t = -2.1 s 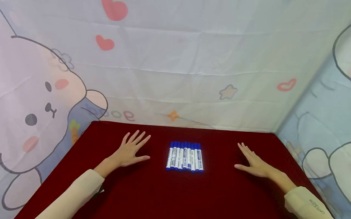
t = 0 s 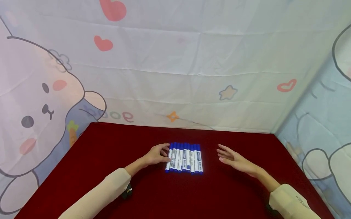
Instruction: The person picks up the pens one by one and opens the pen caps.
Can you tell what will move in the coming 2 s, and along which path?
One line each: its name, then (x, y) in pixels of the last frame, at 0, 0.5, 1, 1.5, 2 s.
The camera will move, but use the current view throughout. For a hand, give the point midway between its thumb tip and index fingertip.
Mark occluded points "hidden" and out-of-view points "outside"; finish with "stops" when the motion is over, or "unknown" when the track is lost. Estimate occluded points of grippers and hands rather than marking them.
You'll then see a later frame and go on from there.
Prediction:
white marker pen with blue end: (169, 159) (166, 159) (158, 157) (154, 153) (159, 153)
left hand: (169, 150) (167, 151) (161, 149) (158, 150) (162, 151)

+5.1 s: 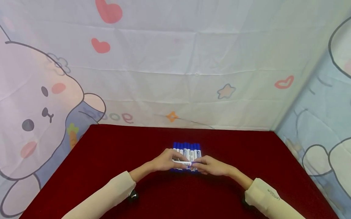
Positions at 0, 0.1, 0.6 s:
white marker pen with blue end: (182, 162) (182, 162) (182, 154)
blue marker cap: (195, 163) (194, 162) (194, 153)
left hand: (186, 161) (186, 160) (185, 153)
right hand: (190, 164) (190, 162) (190, 155)

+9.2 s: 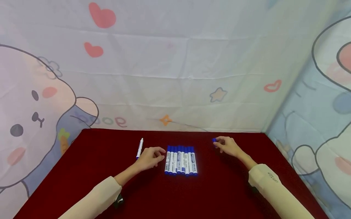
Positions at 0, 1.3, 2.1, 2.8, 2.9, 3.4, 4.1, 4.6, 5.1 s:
blue marker cap: (215, 140) (221, 140) stops
white marker pen with blue end: (167, 162) (167, 162) (167, 162) (165, 162) (165, 161) (158, 160) (162, 157) (170, 162) (174, 166)
blue marker cap: (169, 148) (169, 148) (169, 148) (169, 148) (169, 148) (167, 150) (173, 153) (184, 161) (187, 167)
left hand: (164, 152) (168, 155) (168, 157) (167, 157) (166, 157) (160, 157) (161, 157) (169, 161) (174, 164)
right hand: (211, 140) (217, 139) (219, 139) (216, 140) (215, 140) (207, 145) (200, 152) (191, 157) (185, 165)

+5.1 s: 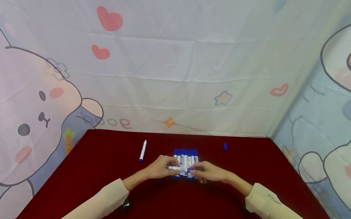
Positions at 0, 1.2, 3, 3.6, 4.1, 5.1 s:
white marker pen with blue end: (177, 168) (180, 168) (164, 160) (172, 163) (167, 165) (157, 160)
blue marker cap: (190, 170) (192, 169) (212, 163) (204, 170) (205, 172) (206, 174)
left hand: (177, 167) (182, 167) (167, 158) (172, 162) (171, 161) (160, 156)
right hand: (188, 168) (189, 170) (205, 162) (199, 168) (200, 170) (202, 172)

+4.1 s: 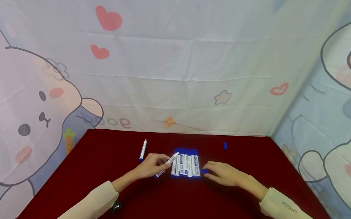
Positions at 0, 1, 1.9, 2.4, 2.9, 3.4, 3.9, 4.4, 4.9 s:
white marker pen with blue end: (167, 165) (157, 159) (139, 147) stops
blue marker cap: (205, 172) (206, 173) (206, 174) (206, 174) (206, 174) (206, 175) (207, 175) (210, 171) (214, 161)
left hand: (171, 160) (159, 155) (142, 142) (141, 142) (141, 144) (142, 144) (142, 140) (153, 143) (161, 150)
right hand: (200, 170) (202, 171) (202, 171) (202, 170) (202, 171) (202, 171) (203, 172) (205, 168) (210, 160)

